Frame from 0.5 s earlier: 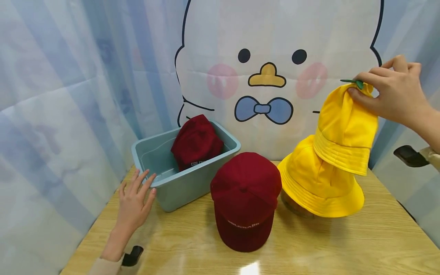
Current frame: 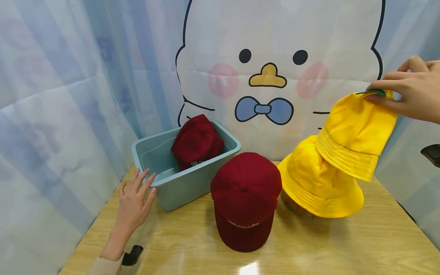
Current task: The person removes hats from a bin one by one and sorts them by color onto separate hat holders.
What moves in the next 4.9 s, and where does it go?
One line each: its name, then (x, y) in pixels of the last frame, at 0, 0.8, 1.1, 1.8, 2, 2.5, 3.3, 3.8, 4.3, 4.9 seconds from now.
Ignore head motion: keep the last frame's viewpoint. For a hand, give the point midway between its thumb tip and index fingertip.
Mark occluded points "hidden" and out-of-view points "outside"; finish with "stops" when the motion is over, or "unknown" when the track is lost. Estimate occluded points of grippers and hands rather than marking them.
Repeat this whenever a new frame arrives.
yellow bucket hat with green sprout: (357, 134) (343, 135) (324, 133) (334, 143) (328, 150) (322, 165) stops
right hand: (374, 95) (355, 96) (334, 100) (350, 110) (343, 116) (326, 136) (328, 139) (334, 129) (339, 133) (339, 138)

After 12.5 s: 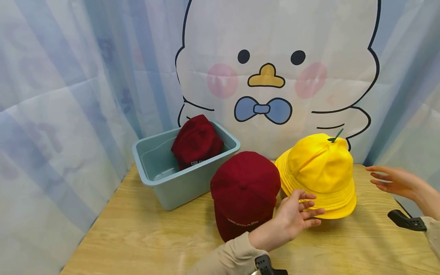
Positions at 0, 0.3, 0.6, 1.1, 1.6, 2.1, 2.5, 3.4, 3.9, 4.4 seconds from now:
left hand: (309, 193) (287, 177) (232, 166) (147, 167) (154, 171) (164, 174) stops
right hand: (366, 167) (367, 164) (364, 157) (330, 136) (271, 131) (233, 122) (210, 121) (206, 135) (206, 137) (202, 135)

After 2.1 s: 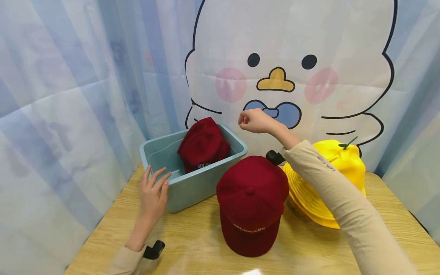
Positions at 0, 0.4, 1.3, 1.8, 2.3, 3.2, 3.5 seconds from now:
right hand: (242, 126) (218, 124) (213, 138) (213, 140) (210, 137) (214, 119) unknown

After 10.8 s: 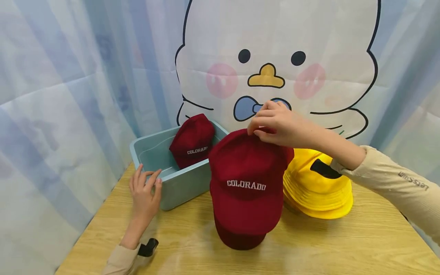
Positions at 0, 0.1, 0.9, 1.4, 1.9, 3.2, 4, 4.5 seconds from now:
dark red Colorado baseball cap: (248, 180) (247, 186) (246, 198) stops
left hand: (162, 174) (163, 174) (163, 174) (164, 174) (191, 173) (226, 171) (224, 156) (224, 156)
right hand: (253, 135) (251, 144) (248, 156) (258, 180) (280, 180) (276, 175) (277, 162) (275, 161)

